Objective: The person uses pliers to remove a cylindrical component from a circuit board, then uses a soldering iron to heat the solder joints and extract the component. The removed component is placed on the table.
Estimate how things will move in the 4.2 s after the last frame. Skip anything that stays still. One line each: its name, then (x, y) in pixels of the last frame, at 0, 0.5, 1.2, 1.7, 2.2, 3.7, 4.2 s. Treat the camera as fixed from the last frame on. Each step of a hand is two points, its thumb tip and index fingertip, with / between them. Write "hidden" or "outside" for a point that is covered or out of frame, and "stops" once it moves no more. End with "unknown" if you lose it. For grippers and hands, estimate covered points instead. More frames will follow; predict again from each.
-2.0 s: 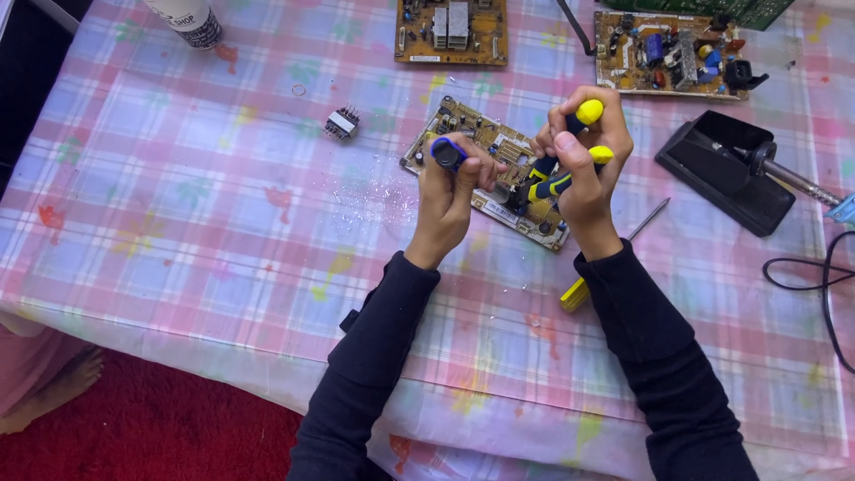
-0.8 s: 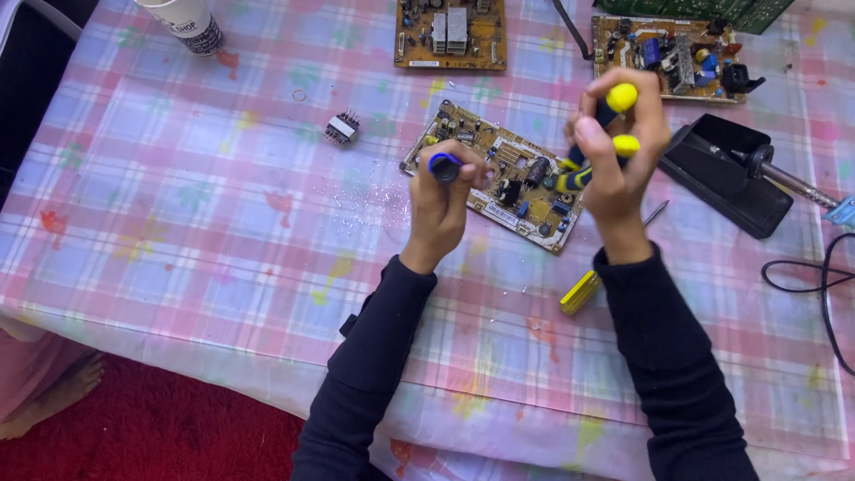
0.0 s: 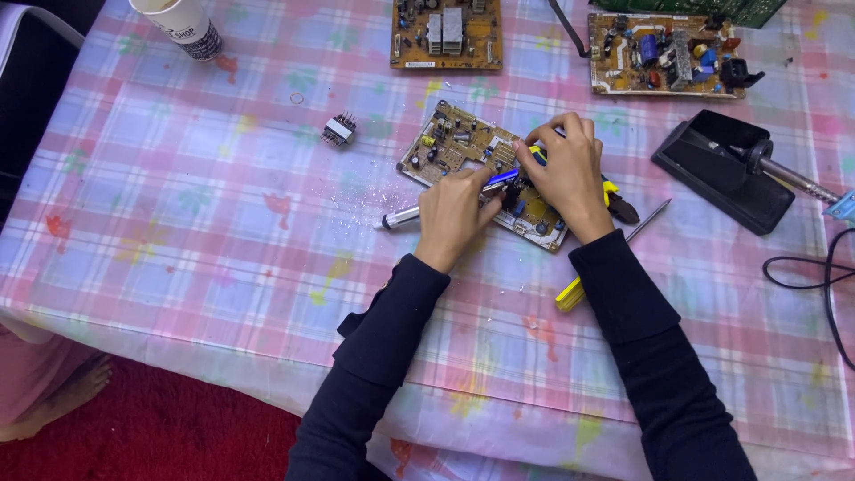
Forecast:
blue and silver desoldering pump: (448, 200) (441, 185) (432, 176) (430, 177) (428, 174) (438, 167) (436, 166)
small copper coil component: (512, 192) (503, 162) (485, 145) (486, 141) (486, 138) (498, 158) (494, 163)
left hand: (503, 200)/(490, 184) (492, 173)/(479, 163) (484, 150)/(472, 148) (482, 148)/(470, 146) (484, 149)/(470, 132) (506, 177)/(479, 136) (503, 183)/(471, 143)
right hand: (517, 143)/(534, 147) (506, 168)/(506, 151) (496, 147)/(495, 142) (492, 142)/(495, 132) (493, 142)/(498, 126) (506, 176)/(508, 135) (507, 177)/(502, 124)

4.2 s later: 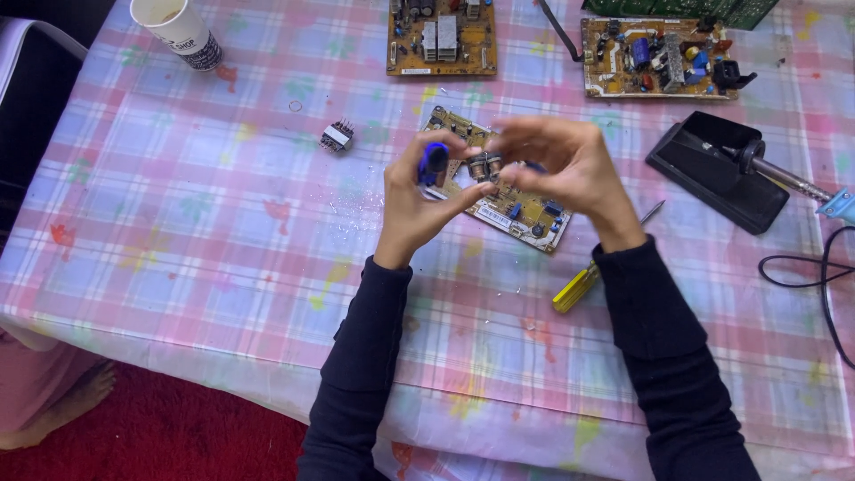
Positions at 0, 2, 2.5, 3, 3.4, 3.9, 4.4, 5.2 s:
yellow and blue cutting pliers: (545, 174) (468, 181) (475, 185) (471, 189) (507, 208) (533, 238) (565, 219) (536, 250)
blue and silver desoldering pump: (430, 171) (420, 211) stops
small copper coil component: (484, 167) hidden hidden hidden (454, 194) (460, 189) (463, 186) (470, 169)
left hand: (495, 187)/(463, 148) (470, 170)/(466, 163) (478, 175)/(475, 162) (484, 177)/(484, 163) (478, 212)/(526, 208) (529, 229)/(514, 155) (462, 211)/(461, 173) (461, 181)/(447, 132)

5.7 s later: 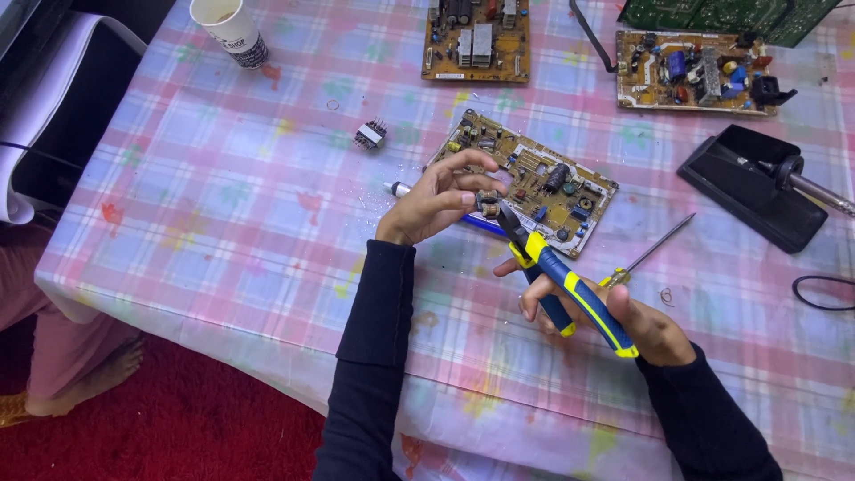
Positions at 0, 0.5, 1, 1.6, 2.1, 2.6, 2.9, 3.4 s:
yellow and blue cutting pliers: (556, 275) (554, 252) (551, 246) (542, 204) (553, 183) (569, 181) (574, 179) (578, 191)
small copper coil component: (489, 204) (502, 178) (507, 173) (509, 137) (515, 115) (521, 117) (531, 118) (542, 129)
left hand: (477, 200)/(495, 165) (495, 181)/(510, 143) (509, 185)/(501, 132) (554, 202)/(556, 177) (572, 165)/(556, 152) (579, 175)/(583, 165) (613, 222)/(574, 179) (592, 227)/(596, 206)
right hand: (644, 293)/(521, 314) (588, 287)/(536, 269) (592, 278)/(556, 237) (528, 262)/(589, 172) (540, 234)/(556, 168) (567, 243)/(573, 205) (575, 243)/(575, 242) (577, 235)/(574, 247)

